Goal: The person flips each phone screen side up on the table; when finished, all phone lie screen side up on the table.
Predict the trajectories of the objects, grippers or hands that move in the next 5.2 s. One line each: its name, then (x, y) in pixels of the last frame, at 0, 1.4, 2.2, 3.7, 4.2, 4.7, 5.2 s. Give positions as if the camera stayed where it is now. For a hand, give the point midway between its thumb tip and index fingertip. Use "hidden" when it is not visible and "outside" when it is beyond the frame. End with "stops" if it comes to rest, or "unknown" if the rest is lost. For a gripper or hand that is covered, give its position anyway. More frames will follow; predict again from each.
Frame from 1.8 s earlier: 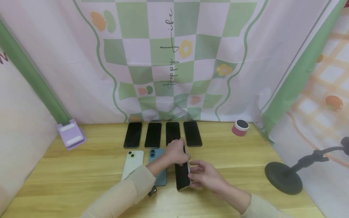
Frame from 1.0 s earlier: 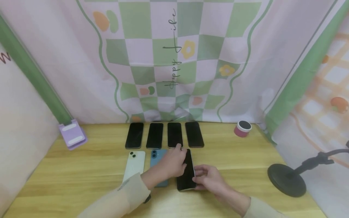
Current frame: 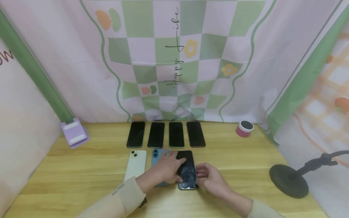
left hand: (192, 170) (167, 161) (165, 162) (165, 158) (163, 155) stops
right hand: (203, 174) (171, 177) (166, 179) (166, 181) stops

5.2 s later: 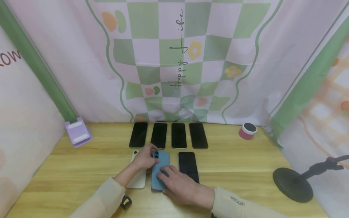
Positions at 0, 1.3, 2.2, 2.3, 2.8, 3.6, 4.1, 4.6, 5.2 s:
left hand: (166, 155) (169, 150) (183, 154) (184, 155) (179, 155) (172, 169) (172, 169) (171, 169) (167, 164)
right hand: (167, 183) (178, 170) (180, 172) (180, 173) (181, 174) (178, 171) (176, 170) (177, 171) (177, 166)

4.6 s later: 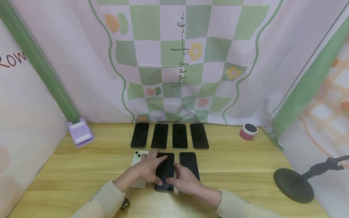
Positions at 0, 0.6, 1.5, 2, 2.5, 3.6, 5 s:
left hand: (172, 170) (168, 164) (149, 161) (144, 159) (146, 154) (143, 153) (156, 151)
right hand: (178, 171) (178, 166) (150, 186) (147, 181) (146, 182) (146, 180) (153, 167)

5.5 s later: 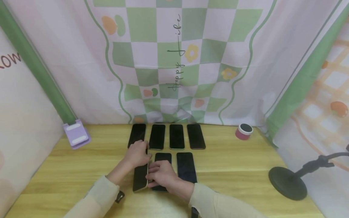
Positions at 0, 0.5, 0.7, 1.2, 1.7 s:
left hand: (156, 152) (148, 161) (146, 166) stops
right hand: (154, 172) (155, 173) (154, 174) (150, 173) (144, 177)

